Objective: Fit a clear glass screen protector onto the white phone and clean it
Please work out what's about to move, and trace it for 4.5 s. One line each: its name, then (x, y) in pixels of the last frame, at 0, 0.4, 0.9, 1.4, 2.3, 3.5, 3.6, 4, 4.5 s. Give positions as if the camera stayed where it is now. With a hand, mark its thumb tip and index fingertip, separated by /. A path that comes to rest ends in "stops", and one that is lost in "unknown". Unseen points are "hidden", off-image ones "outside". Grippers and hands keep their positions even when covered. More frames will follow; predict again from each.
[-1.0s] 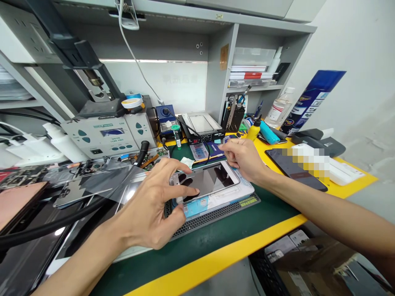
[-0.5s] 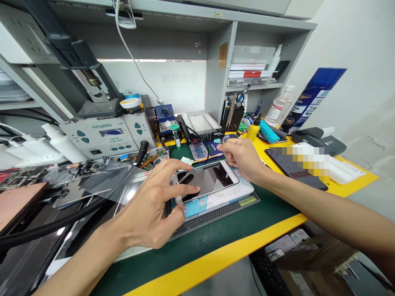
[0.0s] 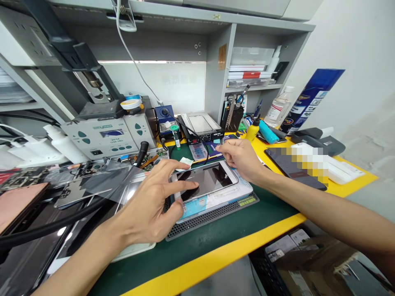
left hand: (179, 199)/(200, 188) (176, 193)/(196, 182) (176, 191)/(196, 180) (176, 187)/(194, 179) (174, 180)/(190, 175) stops

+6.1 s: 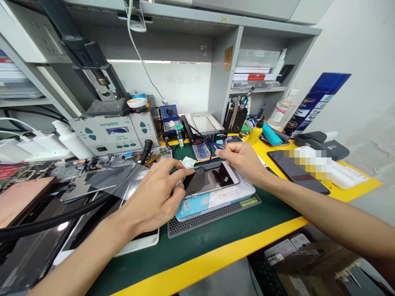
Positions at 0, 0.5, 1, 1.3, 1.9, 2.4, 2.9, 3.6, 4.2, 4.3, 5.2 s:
right hand: (217, 151)/(235, 161) (216, 152)/(234, 163) (215, 153)/(232, 165) (216, 154)/(233, 165) (216, 153)/(232, 165) (214, 155)/(232, 166) (212, 157)/(231, 168) stops

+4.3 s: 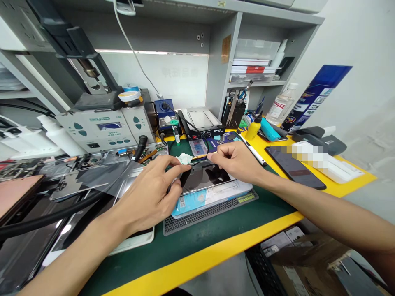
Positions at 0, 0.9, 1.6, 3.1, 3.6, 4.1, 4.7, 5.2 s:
left hand: (178, 180)/(190, 169) (179, 180)/(190, 169) (179, 180)/(190, 169) (180, 180)/(190, 168) (181, 181)/(190, 168) (180, 180)/(191, 168) (182, 180)/(190, 168) (192, 178)/(196, 166)

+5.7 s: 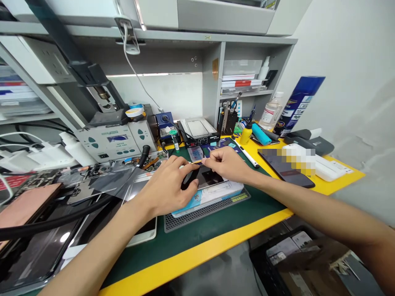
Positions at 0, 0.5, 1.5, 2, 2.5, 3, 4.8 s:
white smartphone: (204, 178) (204, 178) (204, 178) (199, 180) (197, 180) (195, 177) hidden
clear glass screen protector: (204, 176) (199, 178) (195, 177) (196, 177) (194, 179) (193, 176) hidden
left hand: (196, 179)/(198, 168) (193, 183)/(196, 169) (171, 166)/(172, 169) (178, 192)/(174, 174) (183, 198)/(169, 178) (175, 167)/(173, 160) unknown
right hand: (202, 160)/(220, 167) (201, 159)/(217, 169) (206, 148)/(221, 157) (206, 149)/(220, 158) (204, 150)/(208, 155) (205, 171)/(196, 162) (174, 164)/(178, 164)

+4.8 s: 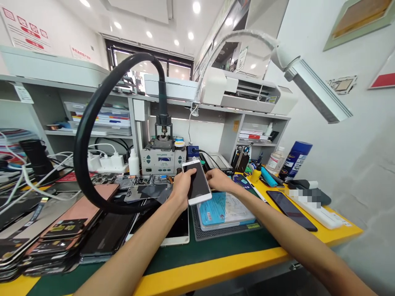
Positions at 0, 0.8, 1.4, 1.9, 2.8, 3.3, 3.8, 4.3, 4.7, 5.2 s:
white smartphone: hidden (201, 187) (209, 196) (204, 191) (210, 200) (211, 202) (211, 204) (213, 209) stops
clear glass screen protector: hidden (201, 187) (209, 196) (204, 191) (210, 200) (210, 202) (210, 204) (212, 208) stops
small white cleaning wipe: hidden (208, 198) (212, 180) (208, 190) (215, 176) (217, 175) (216, 176) stops
right hand: (203, 186)/(206, 187) (211, 198)/(210, 199) (215, 181)/(214, 181) (211, 191)/(211, 192) (216, 176)/(217, 177) (218, 173)/(218, 176) (218, 175)/(219, 178) stops

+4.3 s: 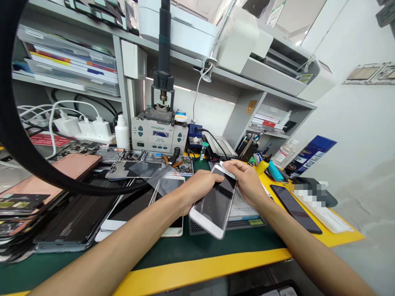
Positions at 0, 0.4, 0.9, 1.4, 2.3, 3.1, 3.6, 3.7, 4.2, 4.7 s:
white smartphone: (215, 201) (216, 202) (215, 202) (214, 200) (215, 201) (215, 202) (215, 202) (215, 202) (215, 202) (221, 207)
clear glass screen protector: (215, 201) (216, 202) (215, 202) (214, 200) (215, 201) (215, 202) (215, 202) (215, 202) (215, 202) (221, 207)
left hand: (223, 179)/(224, 186) (226, 183)/(223, 189) (224, 181)/(223, 188) (223, 178)/(223, 185) (223, 178)/(220, 185) (224, 178)/(220, 186) (225, 178)/(220, 185) (225, 178)/(220, 185) (224, 180)/(215, 186) (222, 177)/(215, 186)

